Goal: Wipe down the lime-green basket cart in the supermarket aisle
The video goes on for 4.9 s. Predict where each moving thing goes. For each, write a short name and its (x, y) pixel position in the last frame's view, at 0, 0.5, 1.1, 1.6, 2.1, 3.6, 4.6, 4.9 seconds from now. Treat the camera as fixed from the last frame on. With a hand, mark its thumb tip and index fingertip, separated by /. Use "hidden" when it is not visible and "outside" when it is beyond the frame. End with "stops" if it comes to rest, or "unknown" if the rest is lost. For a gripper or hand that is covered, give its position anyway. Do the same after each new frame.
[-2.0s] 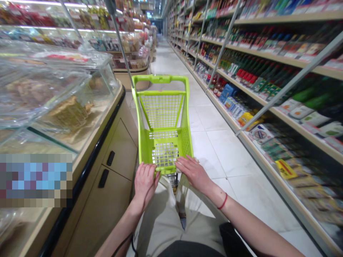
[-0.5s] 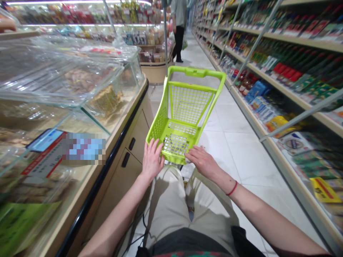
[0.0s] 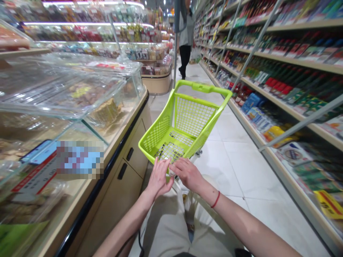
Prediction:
lime-green basket cart: (181, 127) (184, 130) (193, 132) (197, 137) (196, 139) (195, 138) (191, 138) (191, 137)
small white wipe: (171, 169) (178, 158) (181, 156) (193, 158) (193, 160) (150, 166) (157, 166) (171, 162)
left hand: (170, 175)/(171, 158) (166, 174)/(167, 161) (160, 168)/(155, 158) (158, 168)/(153, 158) (157, 170)/(151, 154) (151, 169)/(151, 156) (150, 169)/(147, 156) (150, 169)/(148, 156)
right hand: (174, 171)/(167, 167) (180, 159)/(175, 156) (185, 156)/(178, 151) (199, 159)/(190, 152) (196, 161)/(190, 154) (151, 169)/(145, 164) (159, 166)/(153, 162) (173, 163)/(166, 158)

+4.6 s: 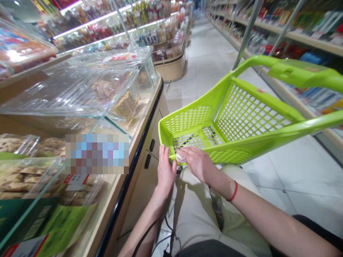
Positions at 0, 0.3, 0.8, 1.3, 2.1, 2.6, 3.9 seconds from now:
small white wipe: (180, 157) (195, 153) (177, 156) (190, 152) (205, 151) (200, 152) (214, 150)
left hand: (173, 160)/(169, 147) (173, 159)/(169, 147) (173, 160)/(169, 148) (177, 160)/(173, 147) (178, 163)/(185, 147) (190, 158)/(191, 149) (201, 164)/(198, 150)
right hand: (183, 157)/(176, 153) (198, 154)/(190, 149) (180, 158)/(174, 155) (192, 155)/(187, 154) (209, 152)/(201, 148) (202, 154)/(196, 148) (213, 152)/(209, 144)

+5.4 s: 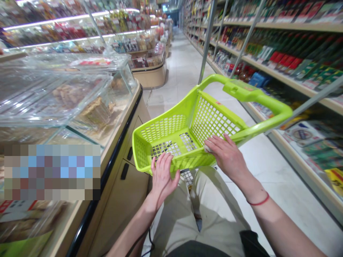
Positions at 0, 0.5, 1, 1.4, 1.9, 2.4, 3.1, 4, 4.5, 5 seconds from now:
small white wipe: (207, 148) (189, 154) (197, 151) (215, 145) (199, 150) (220, 143) (209, 147) (231, 140) (221, 144) (217, 144)
left hand: (177, 169)/(173, 156) (183, 170)/(181, 153) (184, 170)/(182, 153) (183, 170)/(182, 153) (183, 170)/(182, 153) (183, 170)/(181, 153) (196, 168)/(197, 149) stops
right hand: (214, 149)/(205, 142) (197, 156)/(187, 150) (207, 155)/(195, 146) (227, 148)/(212, 140) (211, 154)/(197, 146) (231, 146)/(216, 138) (223, 151)/(207, 143) (244, 144)/(228, 134) (231, 148)/(216, 137) (227, 149)/(214, 138)

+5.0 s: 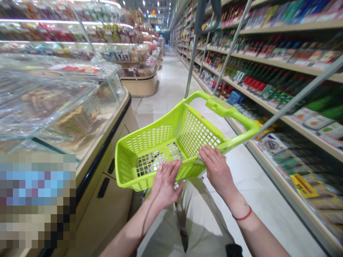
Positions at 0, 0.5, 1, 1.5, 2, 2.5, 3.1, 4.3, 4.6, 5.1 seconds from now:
small white wipe: (201, 156) (223, 149) (214, 151) (223, 150) (226, 148) (245, 136) (252, 128) (240, 136) (242, 136) (224, 144)
right hand: (210, 161)/(198, 150) (232, 153)/(220, 142) (224, 156)/(210, 146) (230, 154)/(220, 144) (229, 150)/(223, 141) (245, 135)/(242, 131) (249, 129)/(245, 127) (239, 135)/(235, 132) (241, 134)/(237, 131) (224, 146)/(220, 142)

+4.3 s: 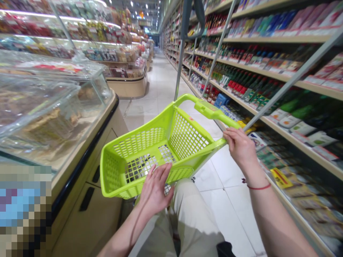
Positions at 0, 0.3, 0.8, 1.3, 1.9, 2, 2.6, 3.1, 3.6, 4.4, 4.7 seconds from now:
small white wipe: (226, 137) (227, 137) (212, 145) (216, 142) (213, 143) (210, 145) (214, 143) (200, 150) (207, 147) (204, 147) (195, 151)
left hand: (170, 186)/(172, 165) (171, 186)/(173, 164) (171, 186)/(173, 164) (171, 186)/(173, 164) (171, 186)/(173, 164) (172, 186)/(172, 164) (171, 186)/(172, 164) (171, 186)/(171, 164) (161, 187)/(161, 168) stops
right hand: (224, 136)/(221, 133) (226, 135)/(223, 132) (212, 147)/(208, 143) (216, 142)/(211, 138) (214, 145)/(209, 140) (210, 147)/(205, 142) (214, 145)/(210, 140) (202, 153)/(196, 148) (207, 147)/(204, 145) (205, 149)/(201, 146) (196, 153)/(191, 150)

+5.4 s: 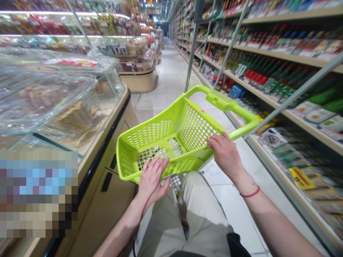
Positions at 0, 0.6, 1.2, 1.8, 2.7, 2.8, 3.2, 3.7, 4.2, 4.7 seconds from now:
small white wipe: (208, 143) (191, 152) (195, 151) (188, 154) (173, 159) (180, 155) (184, 155) (163, 164) (177, 157) (155, 166)
left hand: (168, 176)/(170, 159) (168, 176)/(169, 159) (164, 178)/(162, 160) (163, 177)/(161, 161) (160, 175)/(159, 162) (160, 175)/(159, 162) (158, 176)/(158, 161) (157, 177)/(155, 164) stops
right hand: (211, 145)/(205, 142) (195, 153)/(189, 151) (197, 151)/(192, 149) (190, 156)/(185, 153) (177, 161)/(171, 157) (184, 159)/(178, 154) (187, 158)/(181, 153) (165, 166)/(160, 162) (181, 160)/(175, 155) (160, 170)/(153, 164)

